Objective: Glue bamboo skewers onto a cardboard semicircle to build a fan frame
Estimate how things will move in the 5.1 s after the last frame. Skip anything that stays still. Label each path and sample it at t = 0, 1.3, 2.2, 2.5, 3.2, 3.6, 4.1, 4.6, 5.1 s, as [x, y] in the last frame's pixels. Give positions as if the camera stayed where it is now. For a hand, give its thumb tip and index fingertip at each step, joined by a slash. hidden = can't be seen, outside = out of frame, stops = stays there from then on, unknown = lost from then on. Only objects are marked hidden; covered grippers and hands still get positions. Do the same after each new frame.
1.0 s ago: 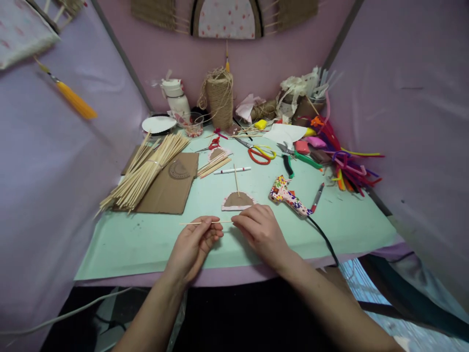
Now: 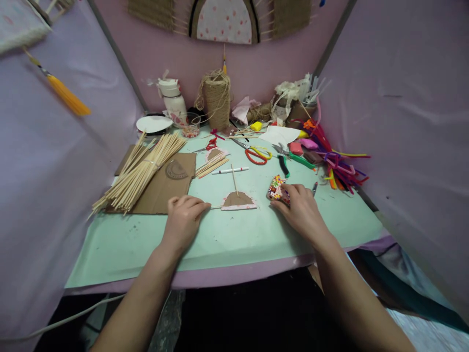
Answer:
colorful patterned hot glue gun: [281, 193] [272, 203] [242, 210] [237, 212] stops
left hand: [204, 206]/[210, 208] [203, 211]/[211, 212] [198, 208]/[205, 206] [196, 208]/[202, 206] stops
right hand: [273, 201]/[280, 187] [269, 210]/[269, 217] [238, 220]/[252, 233] stops

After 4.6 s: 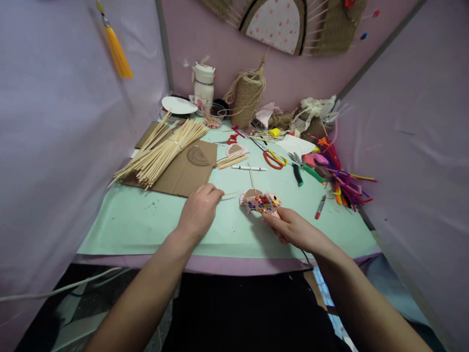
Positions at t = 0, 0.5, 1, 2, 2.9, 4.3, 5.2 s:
colorful patterned hot glue gun: [264, 204] [263, 204] [264, 205] [269, 205] [271, 205] [309, 202] [309, 202]
bamboo skewer: [215, 198] [216, 198] [215, 198] [215, 198] [215, 197] [226, 200] [227, 200]
right hand: [261, 213]/[274, 226] [260, 213]/[273, 225] [261, 214]/[274, 226] [266, 214]/[279, 228] [267, 214]/[279, 227] [277, 208]/[272, 199] [263, 210]/[254, 205]

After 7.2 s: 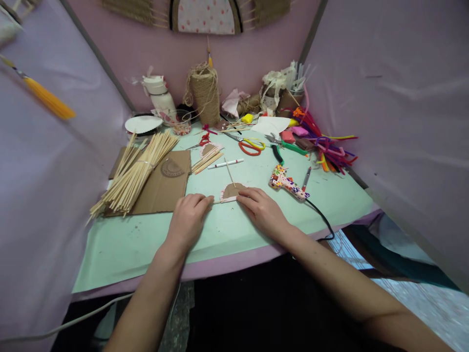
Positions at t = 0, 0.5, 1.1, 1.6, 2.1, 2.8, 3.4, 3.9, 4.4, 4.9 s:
left hand: [209, 206]/[213, 199] [211, 205]/[217, 200] [215, 206]/[220, 205] [217, 206]/[220, 207] stops

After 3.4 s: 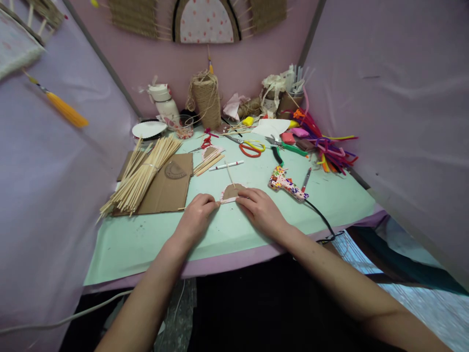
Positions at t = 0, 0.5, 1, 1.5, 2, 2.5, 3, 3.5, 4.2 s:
bamboo skewer: hidden hidden hidden hidden hidden hidden [196, 149] [195, 137] [230, 162]
left hand: [217, 205]/[219, 208] [216, 205]/[219, 209] [216, 205]/[219, 209] [217, 205]/[218, 209] [215, 206]/[220, 206] [203, 197]/[209, 187] [200, 163]/[200, 164] [202, 142]/[203, 142] [240, 162]/[235, 168]
right hand: [241, 204]/[234, 202] [241, 204]/[234, 202] [241, 204]/[233, 201] [241, 204]/[234, 201] [241, 204]/[233, 202] [255, 200]/[244, 193] [273, 197]/[265, 193] [290, 188]/[284, 182] [284, 187]/[287, 179]

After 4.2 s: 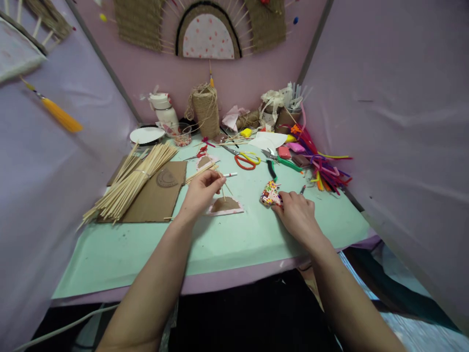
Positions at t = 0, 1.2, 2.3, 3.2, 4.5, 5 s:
colorful patterned hot glue gun: [273, 197] [258, 204] [256, 205] stops
bamboo skewer: [219, 177] [205, 174] stops
left hand: [229, 178]/[224, 183] [214, 176]/[215, 181] stops
right hand: [276, 204]/[280, 196] [254, 214]/[274, 222] [253, 215]/[271, 223] stops

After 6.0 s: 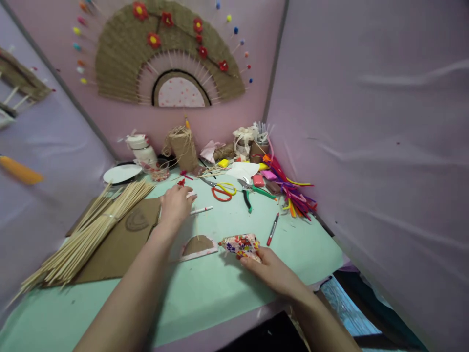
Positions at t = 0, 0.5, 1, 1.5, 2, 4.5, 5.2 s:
colorful patterned hot glue gun: [243, 246] [248, 241] [244, 236] [241, 239] [247, 247] hidden [240, 243]
long translucent glue stick: hidden hidden [245, 189] [235, 210] [280, 208] [295, 240] [308, 235]
left hand: [195, 194]/[194, 192] [243, 178]/[241, 175] [249, 194]/[251, 192] [237, 215]/[243, 212] [272, 213]/[279, 217] [279, 238]/[282, 241] [159, 221]/[166, 223]
right hand: [240, 258]/[242, 263] [247, 252]/[241, 254] stops

